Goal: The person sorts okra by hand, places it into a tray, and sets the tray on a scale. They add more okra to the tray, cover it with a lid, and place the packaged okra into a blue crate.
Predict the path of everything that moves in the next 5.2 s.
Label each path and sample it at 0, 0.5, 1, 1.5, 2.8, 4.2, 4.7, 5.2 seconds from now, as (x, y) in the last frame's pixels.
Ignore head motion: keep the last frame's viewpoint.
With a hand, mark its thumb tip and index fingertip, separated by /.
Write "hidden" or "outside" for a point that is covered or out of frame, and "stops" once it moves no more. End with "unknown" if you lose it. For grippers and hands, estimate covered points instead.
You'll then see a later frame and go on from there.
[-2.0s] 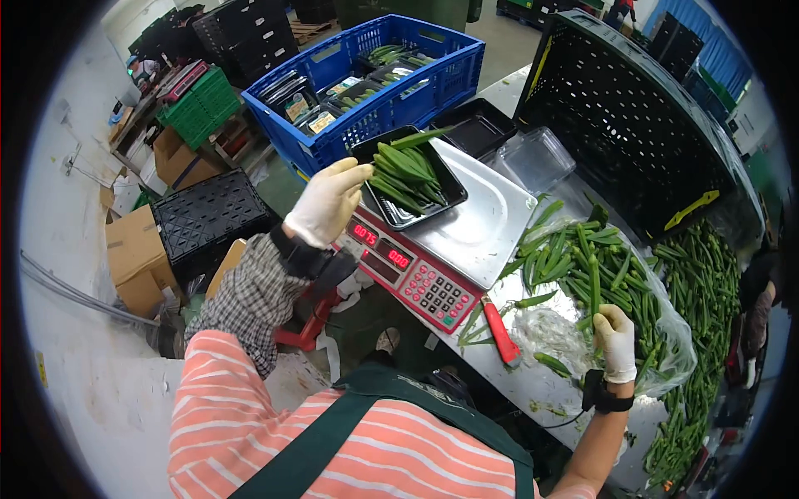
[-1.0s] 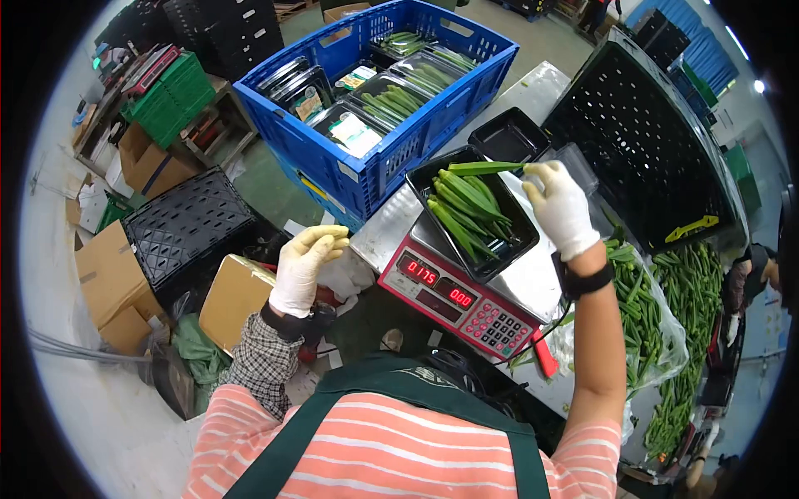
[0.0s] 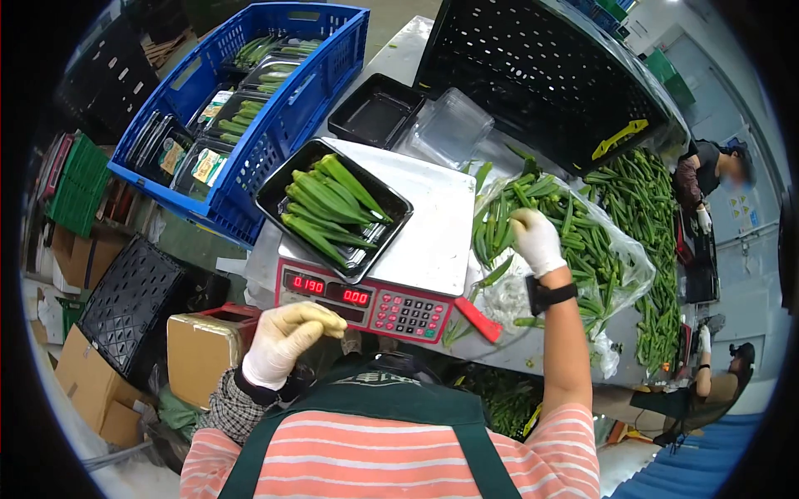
green okra pod: hidden (543, 211) (481, 219) hidden hidden hidden hidden hidden
green okra pod: hidden hidden hidden hidden (510, 243) (327, 192) hidden hidden
left hand: (321, 326)/(336, 324) (405, 319)/(414, 317) (411, 329)/(420, 323) (335, 348)/(345, 341) (350, 325)/(355, 319) (242, 288)/(253, 285) (252, 263)/(264, 264) (266, 272)/(274, 270)
right hand: (517, 222)/(515, 218) (541, 209)/(541, 204) (489, 202)/(479, 200) (454, 160)/(450, 162) (510, 246)/(508, 245) (345, 196)/(337, 175) (471, 157)/(470, 155) (449, 156)/(449, 159)

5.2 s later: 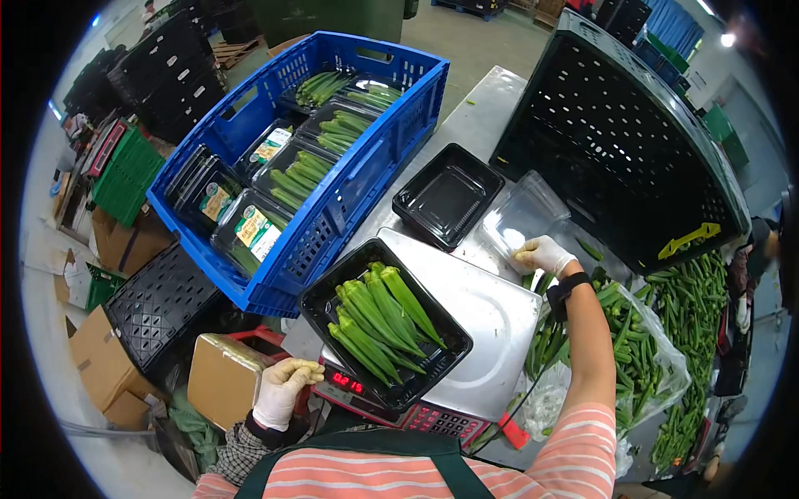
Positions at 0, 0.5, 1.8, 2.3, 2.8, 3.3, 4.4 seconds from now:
black plastic tray of okra: (386, 323) (386, 323) (416, 371) (421, 358) (427, 349) (433, 357) (376, 388)
clear plastic lid: (524, 218) (513, 225) (436, 342) (435, 333) (438, 326) (437, 335) (412, 356)
left hand: (305, 369)/(314, 366) (293, 373)/(304, 367) (357, 391)/(351, 339) (360, 367)/(364, 302) (369, 279)/(372, 287) (377, 268)/(386, 277) (315, 397)/(324, 399)
right hand: (519, 257)/(518, 259) (525, 246)/(530, 248) (500, 357)/(516, 344) (498, 341)/(510, 290) (510, 309)/(497, 307) (508, 321)/(495, 318) (500, 431)/(495, 418)

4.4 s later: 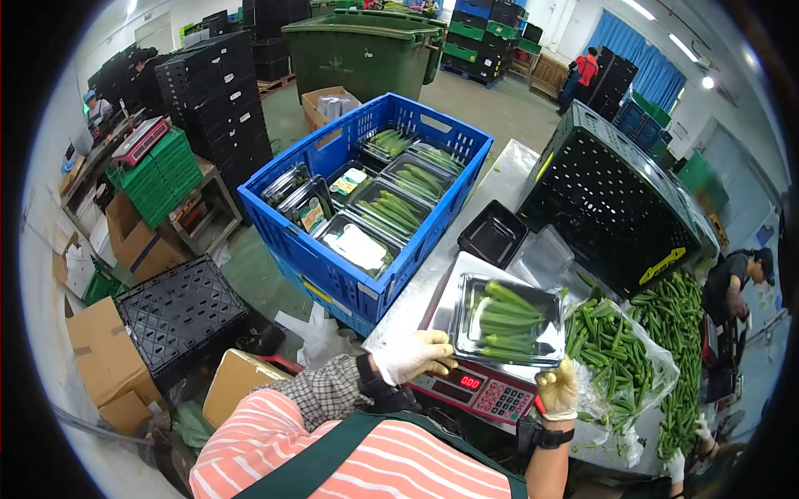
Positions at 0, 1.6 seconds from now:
black plastic tray of okra: (508, 322) (350, 174)
clear plastic lid: (508, 318) (355, 171)
left hand: (452, 349)/(455, 352) (342, 191)/(335, 181)
right hand: (566, 362)/(561, 355) (572, 393)/(564, 389)

